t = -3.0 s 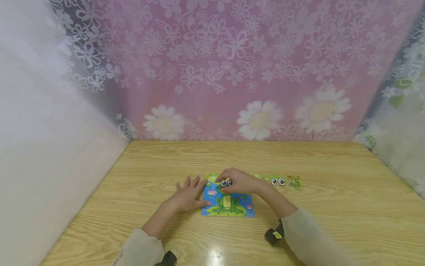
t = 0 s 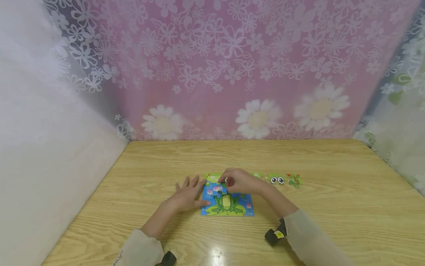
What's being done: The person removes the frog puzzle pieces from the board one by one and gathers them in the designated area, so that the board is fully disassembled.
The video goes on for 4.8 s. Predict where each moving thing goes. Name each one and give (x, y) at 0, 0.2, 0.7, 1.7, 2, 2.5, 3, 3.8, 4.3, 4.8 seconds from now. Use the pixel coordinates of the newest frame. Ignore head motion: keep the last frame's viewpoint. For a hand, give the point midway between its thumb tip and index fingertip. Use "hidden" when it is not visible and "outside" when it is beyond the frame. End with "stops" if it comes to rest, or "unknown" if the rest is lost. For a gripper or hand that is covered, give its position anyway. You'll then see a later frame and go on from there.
blue puzzle piece with pink lotus: (217, 190) (226, 186) (246, 185) (261, 194) stops
right hand: (227, 186) (233, 184) (255, 183) (269, 191) (269, 192) (269, 192) (264, 189) (232, 191) stops

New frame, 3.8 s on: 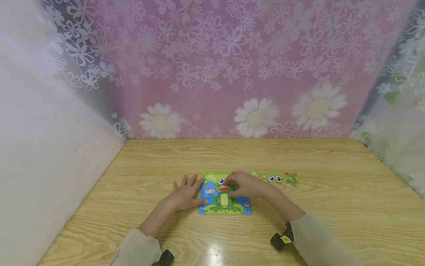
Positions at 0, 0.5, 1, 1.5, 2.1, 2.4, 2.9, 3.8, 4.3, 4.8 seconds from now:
frog mouth puzzle piece: (224, 190) (224, 190) (224, 190) (225, 189) (244, 183) (256, 182) (275, 185) (279, 192) stops
right hand: (230, 190) (228, 191) (228, 190) (229, 189) (249, 184) (261, 182) (279, 184) (284, 192) stops

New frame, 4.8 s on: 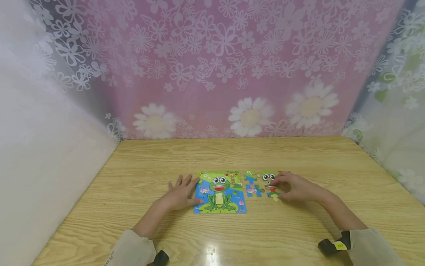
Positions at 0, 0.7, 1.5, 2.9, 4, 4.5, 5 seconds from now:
blue and green pond bank puzzle piece: (236, 189) (236, 189) (236, 189) (236, 189) (236, 189) (241, 187) (262, 185)
right hand: (277, 192) (269, 185) (238, 188) (237, 190) (237, 189) (242, 185) (263, 183)

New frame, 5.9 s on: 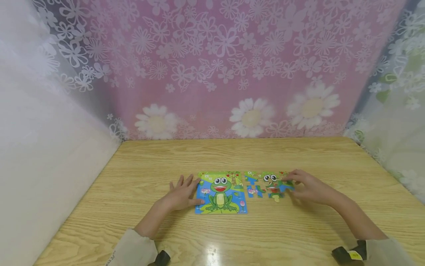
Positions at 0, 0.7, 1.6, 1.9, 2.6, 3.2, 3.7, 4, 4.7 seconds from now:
blue and green pond bank puzzle piece: (287, 187) (293, 192) stops
right hand: (290, 186) (296, 191) (297, 192) (297, 192) (297, 192) (289, 188) (256, 186) (237, 188) (214, 201)

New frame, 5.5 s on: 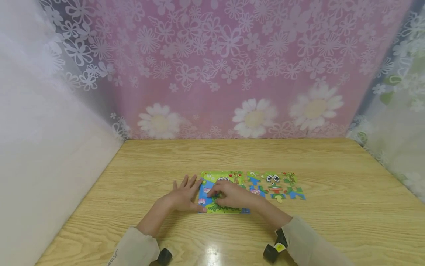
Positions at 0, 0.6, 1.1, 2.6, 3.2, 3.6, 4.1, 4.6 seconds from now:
corner puzzle piece with lotus and lily pad: (207, 204) (208, 203) (210, 200) (261, 206) (262, 208) (262, 208) (263, 208) (261, 213)
right hand: (216, 200) (216, 199) (218, 196) (266, 201) (267, 204) (267, 205) (266, 204) (244, 199)

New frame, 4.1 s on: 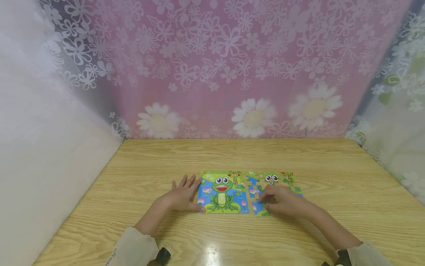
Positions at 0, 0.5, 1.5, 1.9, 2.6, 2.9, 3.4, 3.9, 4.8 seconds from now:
frog belly and legs puzzle piece: (222, 205) (222, 205) (222, 204) (222, 204) (222, 203) (221, 202) (221, 201) (222, 201) (239, 198)
right hand: (265, 204) (243, 199) (226, 203) (228, 202) (229, 202) (230, 202) (231, 199) (232, 199) (249, 195)

